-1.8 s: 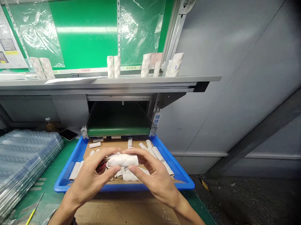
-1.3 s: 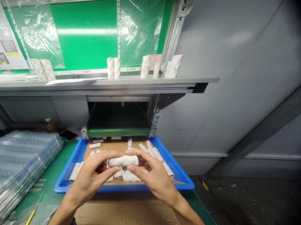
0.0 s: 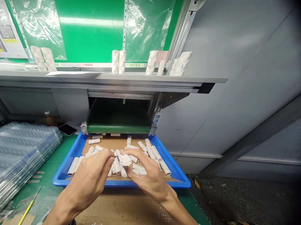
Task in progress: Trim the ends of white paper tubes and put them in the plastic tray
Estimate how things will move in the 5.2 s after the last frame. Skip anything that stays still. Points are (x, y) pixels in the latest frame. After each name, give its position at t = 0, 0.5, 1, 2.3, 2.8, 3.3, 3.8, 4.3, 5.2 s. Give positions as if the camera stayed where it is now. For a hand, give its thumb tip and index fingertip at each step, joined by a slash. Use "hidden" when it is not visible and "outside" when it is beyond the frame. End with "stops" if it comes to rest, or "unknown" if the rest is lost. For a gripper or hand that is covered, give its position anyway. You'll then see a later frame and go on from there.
white paper tube: (125, 160) (124, 168) (123, 169) (121, 163) (123, 163) (125, 164) (123, 163) (127, 165) (127, 161)
pink-handled trimming knife: (112, 157) (112, 169) (111, 170) (111, 165) (112, 166) (114, 168) (115, 169) (117, 169) hidden
left hand: (111, 157)/(111, 166) (127, 177)/(111, 175) (124, 173)/(111, 177) (122, 168)/(112, 170) (123, 168)/(112, 173) (122, 169)/(115, 177) (123, 168)/(113, 174) (127, 170)/(118, 176) (113, 163)/(121, 150)
right hand: (126, 164)/(122, 153) (125, 174)/(118, 164) (124, 174)/(118, 163) (126, 166)/(120, 155) (127, 163)/(127, 158) (130, 163)/(130, 159) (124, 166)/(125, 156) (130, 166)/(132, 161) (128, 165)/(126, 152)

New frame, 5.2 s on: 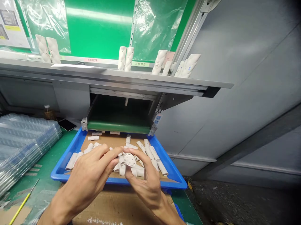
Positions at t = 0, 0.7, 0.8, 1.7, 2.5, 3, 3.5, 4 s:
white paper tube: (129, 159) (128, 161) (128, 161) (125, 171) (127, 158) (124, 161) (124, 160) (132, 154)
pink-handled trimming knife: hidden (77, 164) (76, 165) (106, 172) (112, 159) (110, 162) (110, 164) (113, 161)
left hand: (115, 160)/(124, 148) (116, 162)/(128, 151) (116, 162)/(127, 151) (126, 175)/(135, 169) (123, 161)/(112, 164) (127, 167)/(110, 165) (126, 166)/(112, 168) (126, 168)/(121, 151)
right hand: (129, 163)/(128, 150) (129, 163)/(129, 153) (129, 163)/(128, 154) (128, 169)/(132, 143) (124, 162)/(124, 151) (123, 164)/(121, 152) (124, 164)/(121, 152) (135, 151)/(134, 138)

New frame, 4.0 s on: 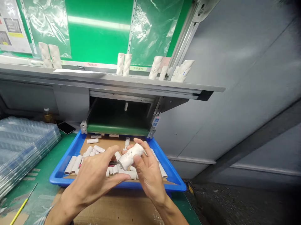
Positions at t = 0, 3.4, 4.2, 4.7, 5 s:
white paper tube: (126, 107) (114, 110) (124, 147) (119, 148) (119, 150)
pink-handled trimming knife: (113, 163) hidden (102, 153) (100, 156) (100, 157)
right hand: (134, 153)/(133, 140) (113, 114)/(114, 111) (124, 152)/(123, 143) (122, 152)/(120, 143) (121, 154)/(119, 145)

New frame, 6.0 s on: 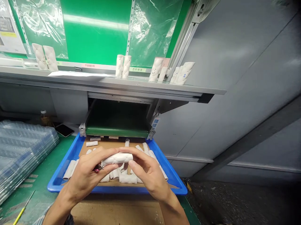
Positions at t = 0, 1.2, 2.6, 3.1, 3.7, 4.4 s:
pink-handled trimming knife: (98, 169) (101, 175) (66, 176) stops
left hand: (116, 165)/(119, 150) (116, 165)/(122, 151) (115, 165)/(113, 153) (114, 165)/(111, 156) stops
right hand: (128, 160)/(119, 151) (133, 158)/(121, 152) (124, 163)/(120, 154) (124, 165)/(119, 155) (124, 166)/(119, 156) (125, 168)/(121, 157)

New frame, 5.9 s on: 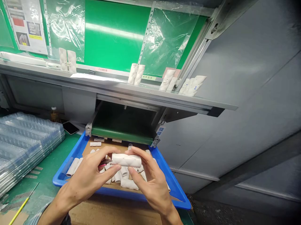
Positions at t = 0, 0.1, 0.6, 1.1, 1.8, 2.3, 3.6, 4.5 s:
white paper tube: (127, 161) (126, 160) (125, 162) (122, 167) (121, 165) (123, 166) (124, 165) (128, 164)
pink-handled trimming knife: (103, 165) (103, 165) (113, 160) (112, 165) (112, 167) (113, 167) (108, 171) (79, 167)
left hand: (117, 163)/(119, 153) (117, 162)/(117, 155) (110, 157)/(109, 168) (125, 172)/(113, 170) (120, 170)/(114, 172) (123, 171)/(112, 175) (121, 170)/(123, 158) (117, 167)/(128, 152)
right hand: (130, 166)/(131, 149) (130, 165)/(128, 153) (123, 167)/(122, 155) (123, 172)/(118, 157) (124, 172)/(118, 156) (125, 168)/(123, 159) (124, 172)/(124, 157) (129, 165)/(131, 157)

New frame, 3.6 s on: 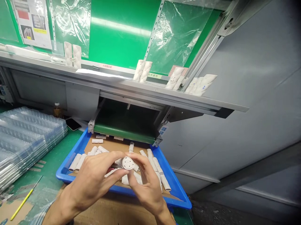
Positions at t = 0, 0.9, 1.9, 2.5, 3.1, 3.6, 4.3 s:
pink-handled trimming knife: (111, 168) (83, 163) (81, 168) (80, 167) (79, 167) (77, 182) hidden
left hand: (125, 168)/(127, 156) (121, 164)/(133, 150) (120, 164)/(131, 153) (119, 163)/(131, 153) (119, 164)/(128, 154) (123, 170)/(128, 154) (122, 165)/(126, 151)
right hand: (127, 169)/(128, 155) (132, 163)/(135, 156) (132, 163)/(134, 157) (132, 163)/(135, 156) (132, 162)/(134, 155) (135, 160)/(133, 158) (130, 163)/(133, 156)

